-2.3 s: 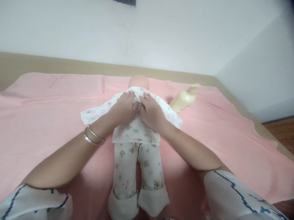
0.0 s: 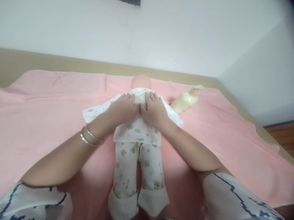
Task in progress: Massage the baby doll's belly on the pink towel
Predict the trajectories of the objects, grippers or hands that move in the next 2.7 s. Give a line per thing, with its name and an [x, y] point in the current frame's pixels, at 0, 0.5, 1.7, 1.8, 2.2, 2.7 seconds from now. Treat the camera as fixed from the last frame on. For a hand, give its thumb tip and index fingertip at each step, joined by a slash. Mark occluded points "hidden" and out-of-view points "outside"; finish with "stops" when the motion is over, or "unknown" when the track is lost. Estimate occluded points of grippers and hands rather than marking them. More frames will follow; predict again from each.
left hand: [133, 107]/[130, 113] [133, 101]/[134, 105] unknown
right hand: [142, 104]/[146, 93] [140, 110]/[143, 99] [145, 105]/[137, 94] [143, 107]/[136, 96] [145, 106]/[139, 91] [141, 109]/[134, 95]

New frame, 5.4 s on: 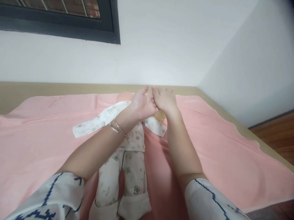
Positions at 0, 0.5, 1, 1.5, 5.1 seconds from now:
left hand: [150, 87]/[165, 90] [108, 91]/[124, 91] [97, 90]/[115, 84] [108, 94]/[121, 94] unknown
right hand: [153, 86]/[154, 92] [152, 94]/[157, 98] [153, 96]/[158, 97] [153, 97]/[155, 94] [57, 176]/[60, 130]

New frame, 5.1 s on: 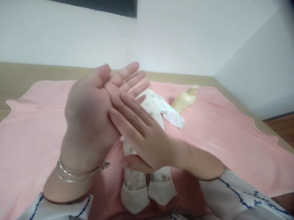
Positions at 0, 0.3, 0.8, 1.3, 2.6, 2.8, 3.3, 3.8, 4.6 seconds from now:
right hand: [120, 168]/[105, 115] [136, 106]/[127, 96] [138, 103]/[131, 97] [143, 104]/[143, 94] [144, 100]/[141, 92] [145, 102]/[147, 94] [139, 107]/[135, 97] [142, 105]/[143, 96] [141, 108]/[141, 98]

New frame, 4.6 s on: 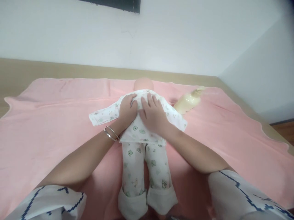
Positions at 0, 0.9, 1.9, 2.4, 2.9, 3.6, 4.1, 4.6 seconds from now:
left hand: [134, 102]/[137, 96] [137, 100]/[138, 96] [145, 109]/[143, 99] [138, 98]/[136, 99] [142, 107]/[143, 107] [140, 101]/[138, 98] [140, 108]/[140, 109] unknown
right hand: [141, 109]/[142, 98] [136, 116]/[134, 102] [146, 100]/[149, 91] [145, 107]/[149, 98] [148, 100]/[150, 97] [145, 103]/[148, 93] [145, 104]/[147, 92] [144, 108]/[145, 99]

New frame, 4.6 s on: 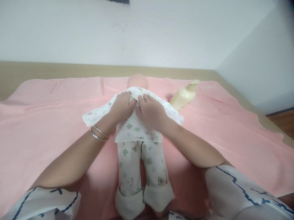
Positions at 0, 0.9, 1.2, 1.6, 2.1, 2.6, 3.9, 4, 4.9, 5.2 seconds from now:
right hand: [138, 106]/[140, 97] [139, 105]/[142, 94] [139, 100]/[142, 91] [139, 99]/[142, 90] [140, 99]/[142, 90] [137, 108]/[140, 97] [138, 109]/[140, 96] [139, 107]/[140, 95] [140, 102]/[145, 90] [140, 102]/[144, 92]

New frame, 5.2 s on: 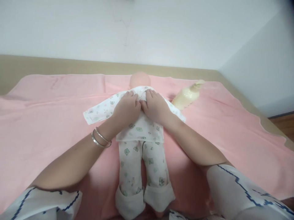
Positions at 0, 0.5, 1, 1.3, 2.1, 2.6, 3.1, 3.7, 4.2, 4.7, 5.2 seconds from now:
left hand: [135, 102]/[137, 109] [134, 99]/[135, 105] [137, 104]/[139, 106] [137, 97]/[138, 98] [136, 96]/[136, 90] [135, 104]/[138, 106] unknown
right hand: [142, 101]/[146, 91] [141, 103]/[145, 97] [144, 98]/[145, 91] [142, 103]/[146, 92] [141, 101]/[144, 89] [142, 99]/[147, 88] [141, 107]/[144, 95] [144, 96]/[147, 96] [141, 107]/[144, 98] [146, 96]/[145, 97] [143, 99]/[140, 87]

